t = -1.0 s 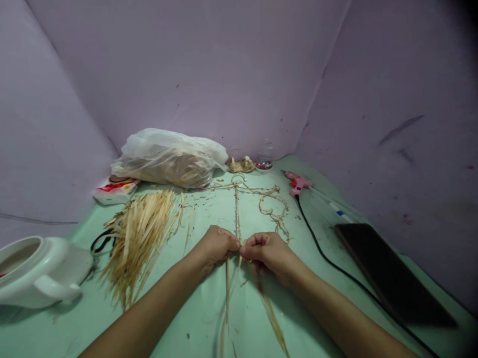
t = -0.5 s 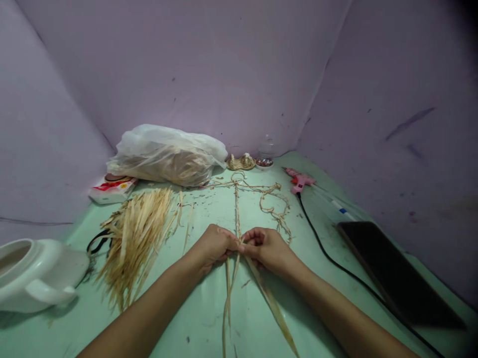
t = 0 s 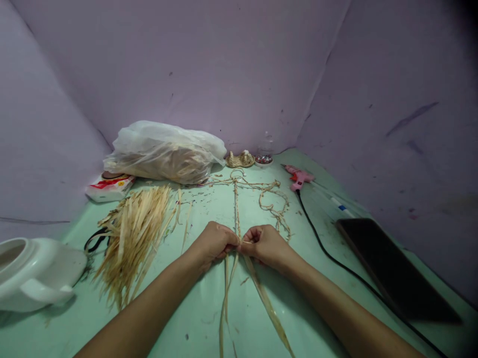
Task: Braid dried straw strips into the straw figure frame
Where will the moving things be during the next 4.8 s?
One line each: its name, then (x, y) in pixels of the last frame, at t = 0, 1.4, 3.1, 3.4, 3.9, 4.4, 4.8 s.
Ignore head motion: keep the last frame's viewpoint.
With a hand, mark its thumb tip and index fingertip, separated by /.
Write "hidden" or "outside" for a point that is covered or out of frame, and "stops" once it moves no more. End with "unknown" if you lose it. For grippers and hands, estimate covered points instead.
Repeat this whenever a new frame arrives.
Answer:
right hand: (240, 248)/(245, 248) (248, 234)/(250, 247) (239, 245)/(243, 246) (241, 244)/(246, 245) (240, 243)/(245, 247) (249, 245)/(245, 247) (249, 257)/(248, 260)

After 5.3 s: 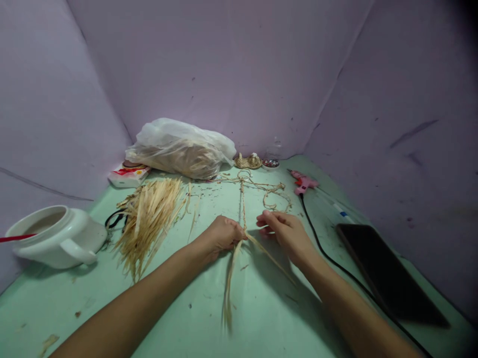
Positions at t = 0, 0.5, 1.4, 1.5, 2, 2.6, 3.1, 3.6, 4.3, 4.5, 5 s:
left hand: (247, 237)/(245, 238) (244, 239)/(246, 244) (237, 261)/(228, 259) (238, 263)/(229, 261) (245, 248)/(238, 255) (254, 252)/(250, 258) (249, 238)/(250, 242) (244, 240)/(248, 244) (247, 244)/(247, 243) (248, 241)/(249, 242) (242, 244)/(244, 249)

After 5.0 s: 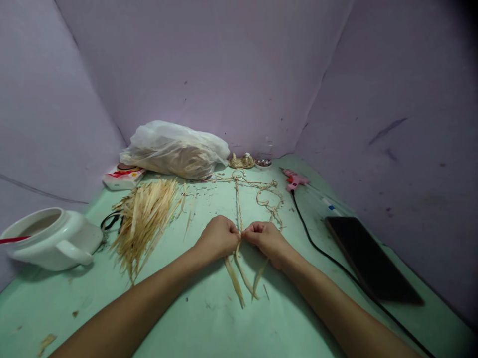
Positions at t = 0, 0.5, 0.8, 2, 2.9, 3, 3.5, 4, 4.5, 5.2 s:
left hand: (236, 240)/(238, 245) (262, 275)/(262, 274) (239, 231)/(239, 232) (246, 232)/(243, 237) (243, 238)/(240, 239) (243, 238)/(241, 239) (242, 240)/(240, 240) (245, 239)/(240, 241) (239, 240)/(236, 246) (238, 228)/(238, 226)
right hand: (244, 236)/(247, 239) (243, 234)/(247, 238) (243, 233)/(248, 240) (245, 231)/(252, 240) (249, 236)/(248, 241) (249, 239)/(248, 244) (241, 262)/(245, 263) (240, 238)/(242, 242) (245, 237)/(247, 239) (242, 236)/(246, 241)

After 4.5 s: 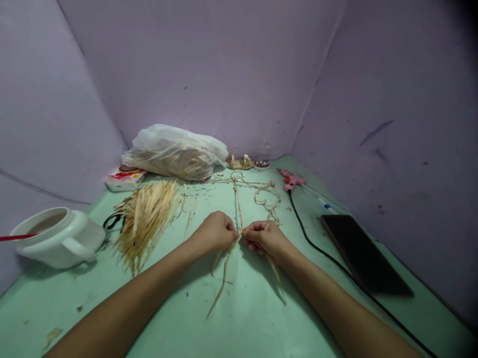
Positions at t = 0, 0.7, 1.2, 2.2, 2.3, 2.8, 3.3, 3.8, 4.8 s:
left hand: (237, 237)/(234, 243) (236, 225)/(237, 224) (237, 239)/(235, 241) (239, 238)/(235, 238) (236, 238)/(234, 237) (236, 237)/(235, 243) (250, 261)/(250, 261) (241, 241)/(244, 242) (237, 243)/(236, 240)
right hand: (243, 234)/(245, 236) (240, 233)/(244, 238) (246, 237)/(241, 240) (252, 220)/(249, 226) (240, 231)/(239, 236) (240, 236)/(242, 238) (239, 233)/(243, 235) (237, 231)/(241, 236) (244, 253)/(240, 257)

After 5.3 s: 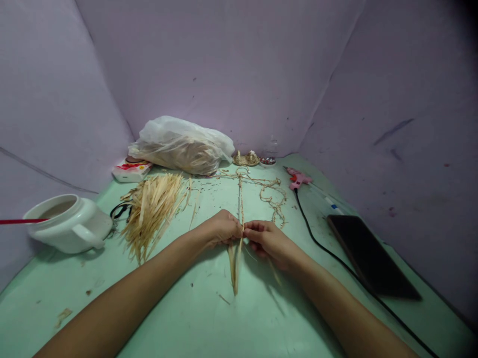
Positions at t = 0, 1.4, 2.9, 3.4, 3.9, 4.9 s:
thin dried straw strip: (193, 216) (193, 216) (193, 216) (193, 216) (193, 216) (238, 275)
left hand: (241, 237)/(240, 237) (245, 234)/(243, 240) (240, 239)/(242, 241) (214, 209)/(212, 212) (188, 194)/(189, 196) (239, 255)/(240, 258)

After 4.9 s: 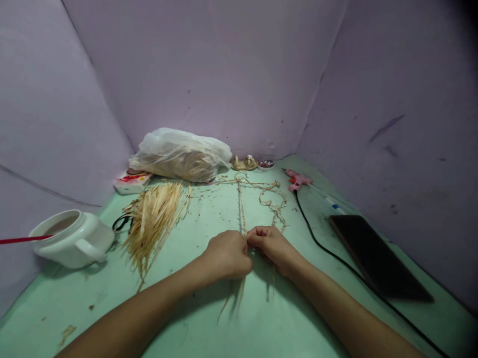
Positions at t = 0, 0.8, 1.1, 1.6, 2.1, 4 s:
thin dried straw strip: (239, 283) (240, 320) (260, 269) (257, 270) (261, 261) (275, 283)
left hand: (240, 262)/(242, 265) (235, 309)/(237, 316) (251, 272)/(256, 273) (215, 238)/(221, 235) (233, 239)/(236, 244) (253, 261)/(255, 258)

